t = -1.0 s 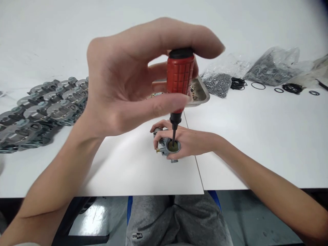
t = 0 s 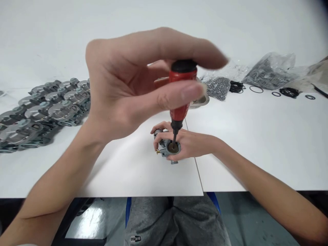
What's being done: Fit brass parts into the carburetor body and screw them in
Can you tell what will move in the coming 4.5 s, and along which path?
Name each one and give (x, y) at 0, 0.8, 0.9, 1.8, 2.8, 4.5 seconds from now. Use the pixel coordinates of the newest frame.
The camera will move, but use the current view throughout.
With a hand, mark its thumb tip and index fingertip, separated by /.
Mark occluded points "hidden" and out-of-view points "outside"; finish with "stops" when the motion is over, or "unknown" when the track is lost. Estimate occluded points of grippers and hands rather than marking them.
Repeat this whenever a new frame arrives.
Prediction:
right hand: (170, 158)/(157, 152) (170, 158)/(157, 151) (170, 158)/(157, 151) (170, 156)/(158, 151) (170, 157)/(157, 151) (174, 146)/(170, 150)

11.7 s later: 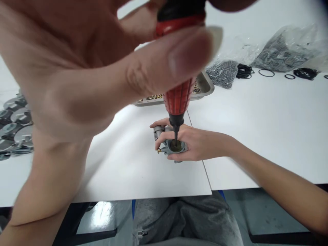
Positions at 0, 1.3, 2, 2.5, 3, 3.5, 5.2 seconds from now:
red-handled screwdriver: hidden hidden (184, 102) (183, 101) (183, 105) (184, 107) (178, 108)

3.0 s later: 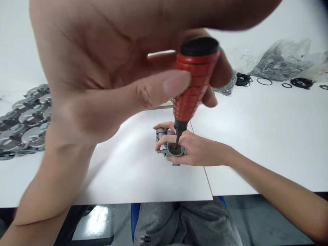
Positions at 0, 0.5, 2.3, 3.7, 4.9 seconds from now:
red-handled screwdriver: (184, 111) (185, 113) hidden (102, 106) (142, 132)
gray metal carburetor body: (172, 146) (172, 146) (172, 147) (171, 146) (327, 110)
right hand: (171, 158)/(157, 152) (170, 158)/(157, 152) (172, 158)/(157, 152) (176, 164)/(162, 150) outside

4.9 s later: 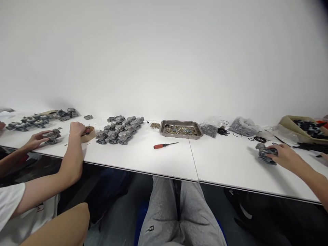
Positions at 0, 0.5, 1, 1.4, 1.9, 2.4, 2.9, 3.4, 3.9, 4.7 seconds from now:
gray metal carburetor body: (266, 154) (278, 154) (281, 156) stops
gray metal carburetor body: (125, 137) (125, 137) (125, 137) (123, 137) (128, 139) (183, 148) (180, 155) stops
right hand: (266, 153)/(266, 149) (277, 147)/(276, 147) (220, 156)/(214, 151) (209, 160)/(203, 156) (205, 156)/(201, 154) (186, 150)/(186, 144) (181, 159)/(179, 153) (183, 119)/(182, 119) (170, 133)/(169, 134) (172, 131)/(170, 130)

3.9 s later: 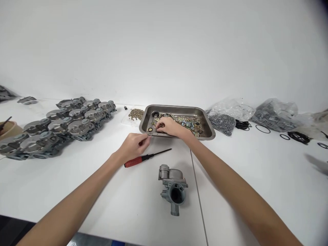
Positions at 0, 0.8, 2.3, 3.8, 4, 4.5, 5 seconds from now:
left hand: (149, 138)/(142, 147) (150, 139)/(145, 147) (151, 139)/(145, 147) (154, 134)/(150, 129) (155, 135)/(151, 131) (156, 138)/(153, 135) (155, 138)/(152, 135)
right hand: (157, 130)/(155, 131) (162, 126)/(157, 124) (161, 128)/(159, 127) (167, 119)/(165, 117) (186, 114)/(183, 114) (157, 128)/(157, 123) (158, 126)/(157, 124)

